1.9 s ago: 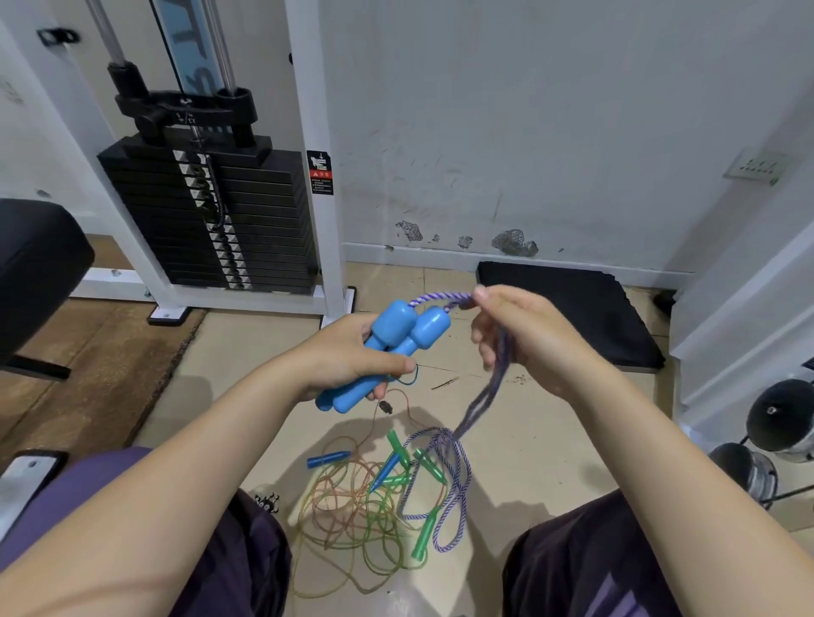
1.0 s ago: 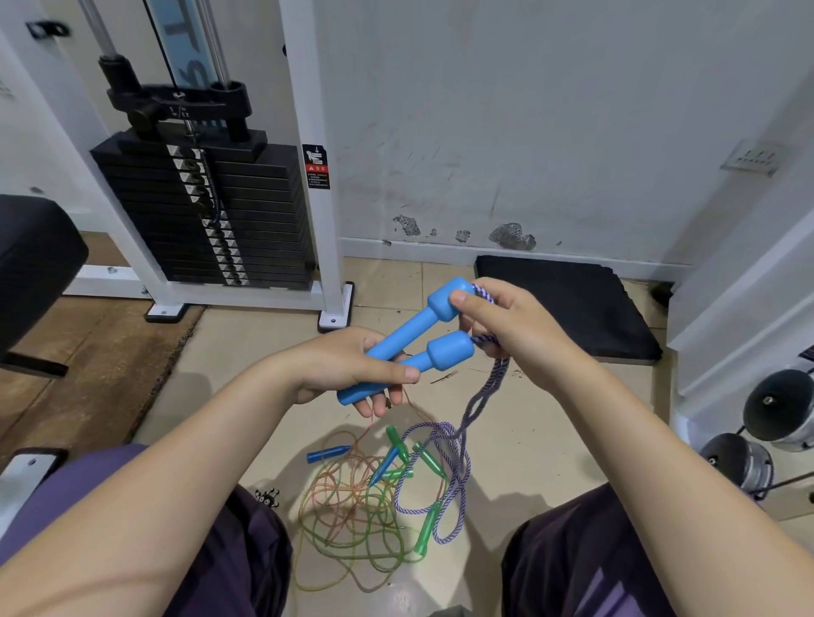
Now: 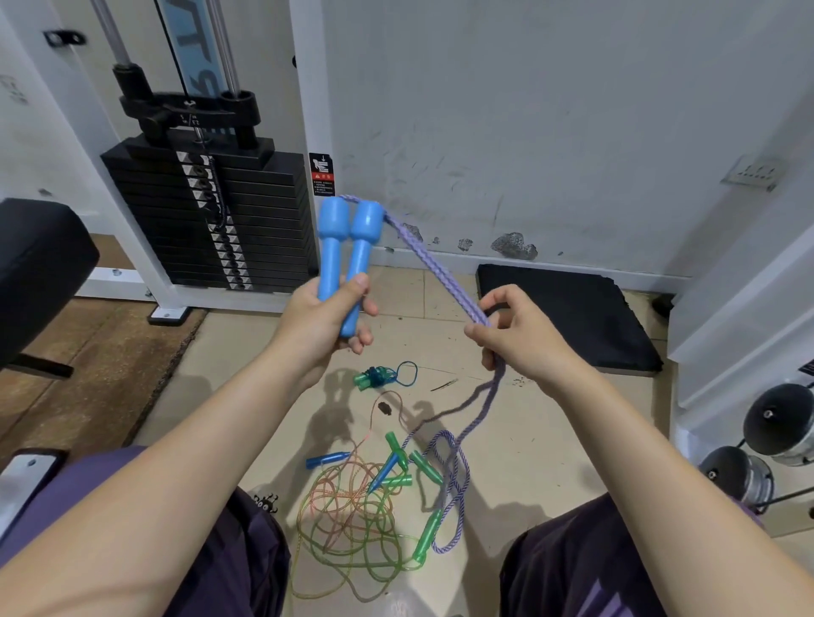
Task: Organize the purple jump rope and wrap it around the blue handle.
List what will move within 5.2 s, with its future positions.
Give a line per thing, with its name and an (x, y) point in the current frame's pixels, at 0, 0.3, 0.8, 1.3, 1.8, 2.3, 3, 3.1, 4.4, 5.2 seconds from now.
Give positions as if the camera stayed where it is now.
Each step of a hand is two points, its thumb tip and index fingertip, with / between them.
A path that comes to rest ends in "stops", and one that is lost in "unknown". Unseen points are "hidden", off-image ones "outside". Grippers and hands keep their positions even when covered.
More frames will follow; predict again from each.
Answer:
purple jump rope with blue handles: (348, 252) (380, 296) (426, 383) (403, 277) (375, 273) (433, 387) (445, 382) (446, 383) (412, 324) (441, 359)
left hand: (363, 278)/(362, 291) (379, 329)/(367, 331) (410, 413)/(394, 407) (412, 310)/(410, 318) (379, 293)/(371, 307) (419, 412)/(404, 409) (427, 400)/(400, 398) (429, 403)/(401, 398) (410, 341)/(381, 351) (437, 376)/(400, 381)
right hand: (465, 324)/(479, 311) (440, 351)/(436, 356) (432, 330)/(450, 333) (432, 330)/(432, 317) (437, 319)/(451, 348) (417, 338)/(440, 354) (429, 329)/(448, 331) (429, 335)/(447, 331) (442, 325)/(459, 340) (435, 315)/(445, 329)

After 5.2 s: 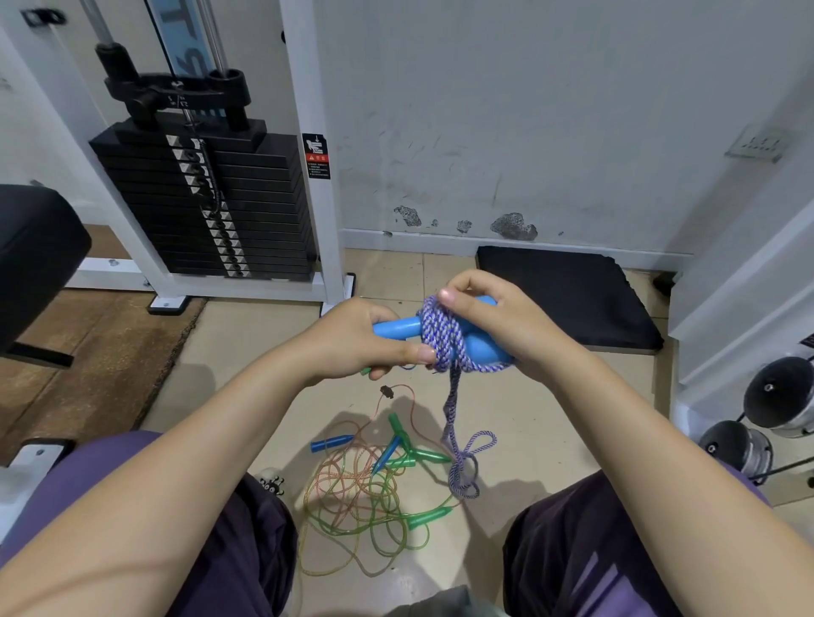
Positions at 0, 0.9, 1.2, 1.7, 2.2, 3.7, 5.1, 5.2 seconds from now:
purple jump rope with blue handles: (441, 337) (378, 267) (430, 331) (440, 357) (429, 312) (416, 313) (439, 347) (440, 359)
left hand: (437, 354)/(400, 360) (380, 284)/(359, 310) (418, 353)/(387, 355) (445, 361)/(387, 367) (428, 331)/(407, 348) (425, 326)/(399, 344) (441, 364)/(395, 369) (442, 383)/(394, 377)
right hand: (434, 294)/(445, 308) (420, 317)/(441, 338) (465, 274)/(472, 298) (438, 301)/(463, 299) (467, 256)/(432, 292) (430, 309)/(455, 329) (430, 309)/(448, 326) (419, 325)/(448, 336)

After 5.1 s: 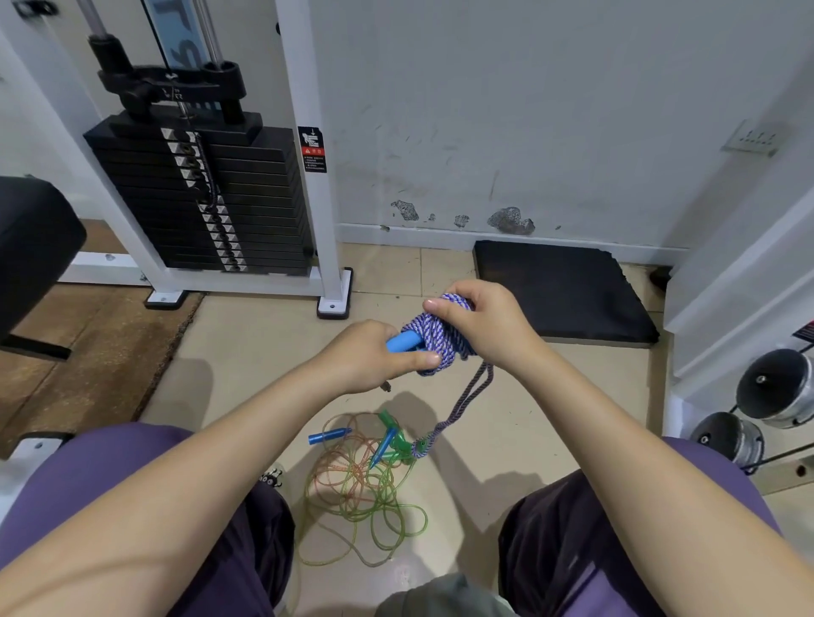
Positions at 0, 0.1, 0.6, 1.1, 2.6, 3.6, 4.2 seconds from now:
purple jump rope with blue handles: (434, 338) (435, 350) (438, 364) (425, 356) (427, 365) (400, 315) (352, 275)
left hand: (435, 356)/(390, 360) (437, 374)/(390, 368) (429, 389)/(405, 386) (430, 372)/(401, 382) (439, 371)/(381, 374) (418, 311)/(415, 299) (375, 276)/(361, 263)
right hand: (425, 301)/(443, 318) (414, 316)/(442, 327) (409, 313)/(448, 332) (416, 307)/(431, 325) (424, 306)/(443, 294) (428, 279)/(433, 332) (423, 325)/(437, 334)

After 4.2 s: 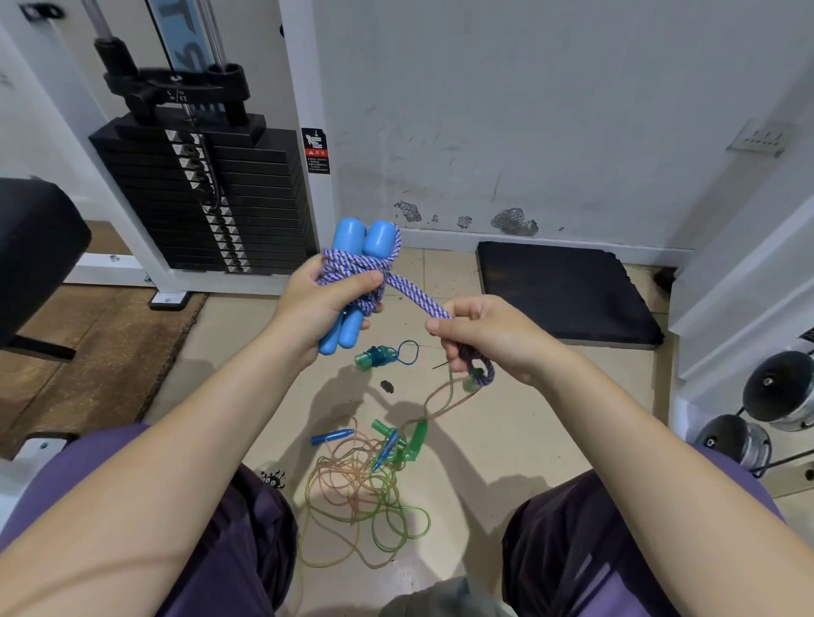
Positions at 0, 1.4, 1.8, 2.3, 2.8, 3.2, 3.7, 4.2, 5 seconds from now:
purple jump rope with blue handles: (355, 276) (390, 304) (367, 285) (354, 289) (352, 291) (351, 286) (373, 300) (367, 299) (368, 295)
green jump rope with green handles: (476, 375) (470, 401) (475, 376) (460, 321) (462, 340) (340, 379) (423, 380) (417, 353) (438, 365)
orange jump rope with green handles: (417, 439) (416, 423) (385, 403) (357, 381) (408, 400) (368, 357) (375, 390) (408, 383) (470, 326)
left hand: (378, 277)/(364, 265) (400, 304)/(414, 288) (382, 282)/(390, 267) (375, 290)/(362, 273) (375, 288)/(359, 274) (373, 285)/(359, 270) (394, 304)/(381, 282) (393, 306)/(376, 285) (391, 302)/(374, 280)
right hand: (426, 326)/(440, 336) (414, 357)/(405, 355) (429, 357)/(421, 344) (452, 325)/(448, 317) (459, 304)/(458, 302) (448, 327)/(453, 335) (431, 364)/(432, 363) (444, 331)/(449, 329) (481, 316)/(484, 324)

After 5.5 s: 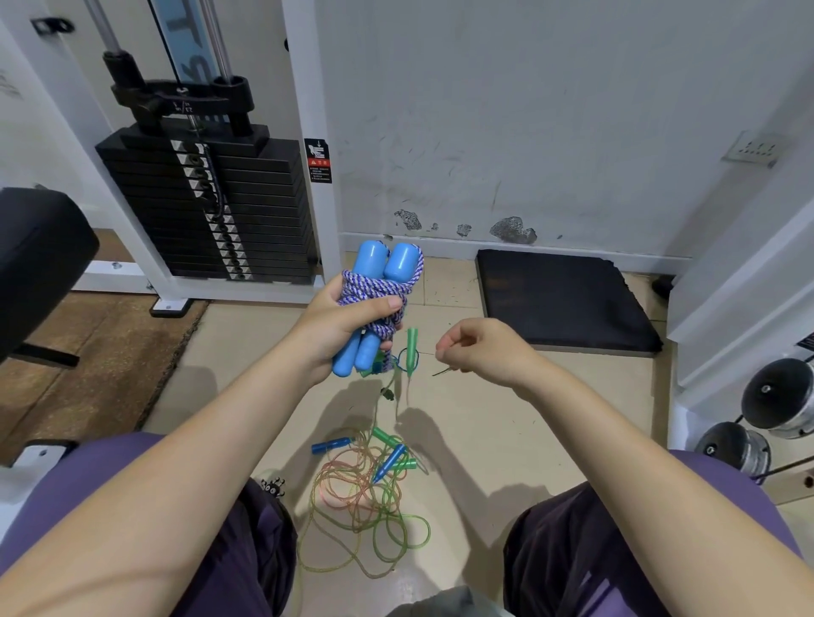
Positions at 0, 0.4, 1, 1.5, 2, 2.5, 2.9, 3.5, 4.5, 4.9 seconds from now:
purple jump rope with blue handles: (375, 302) (389, 303) (368, 305) (399, 325) (389, 316) (353, 293) (359, 297) (421, 384) (399, 357) (401, 353)
green jump rope with green handles: (380, 361) (418, 355) (446, 388) (458, 396) stops
orange jump rope with green handles: (412, 349) (418, 354) (429, 363) (423, 356) (423, 356) (423, 356) (423, 356) hidden hidden hidden
left hand: (399, 303)/(387, 283) (405, 305)/(408, 284) (393, 325)/(375, 301) (412, 336)/(418, 316) (403, 326)/(404, 307) (375, 300)/(357, 287) (383, 309)/(360, 286) (438, 412)/(434, 381) (423, 329)/(405, 347) (429, 335)/(416, 345)
right hand: (436, 354)/(439, 351) (391, 371)/(409, 338) (430, 347)/(440, 347) (411, 376)/(418, 301) (422, 349)/(417, 351) (437, 339)/(446, 364) (438, 327)/(437, 348) (420, 329)/(430, 345) (446, 336)/(453, 340) (446, 340)/(455, 326)

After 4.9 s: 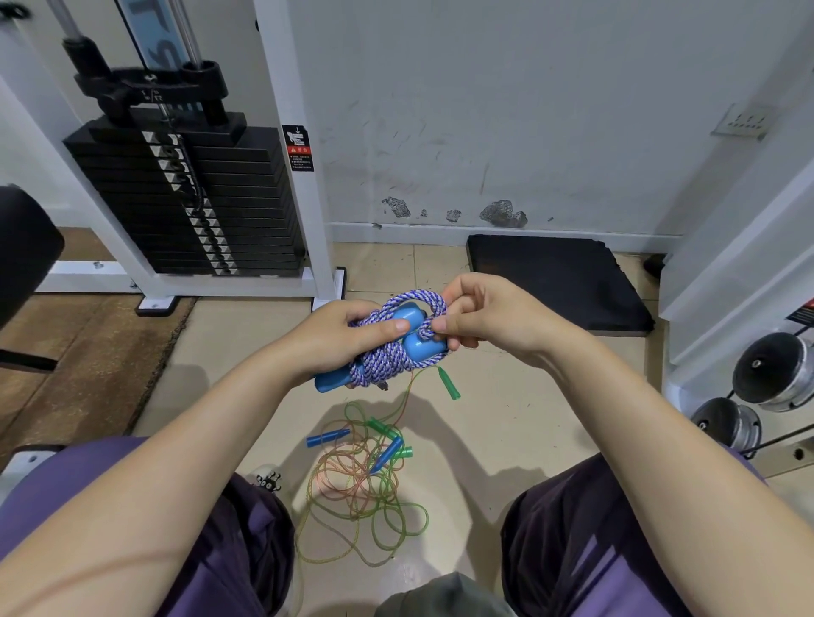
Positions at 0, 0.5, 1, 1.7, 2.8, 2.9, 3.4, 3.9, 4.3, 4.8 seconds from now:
left hand: (413, 323)/(402, 334) (408, 328)/(405, 330) (404, 323)/(405, 328) (404, 321)/(405, 318) (397, 306)/(395, 318) (398, 303)/(399, 317) (402, 315)/(397, 325) (402, 310)/(401, 322) (404, 319)/(407, 330) (405, 317)/(413, 328)
right hand: (432, 328)/(441, 313) (429, 332)/(426, 312) (425, 336)/(428, 321) (421, 332)/(424, 312) (423, 298)/(431, 300) (421, 304)/(432, 306) (435, 309)/(436, 310) (426, 320)/(438, 308) (424, 318)/(448, 312) (425, 326)/(433, 299)

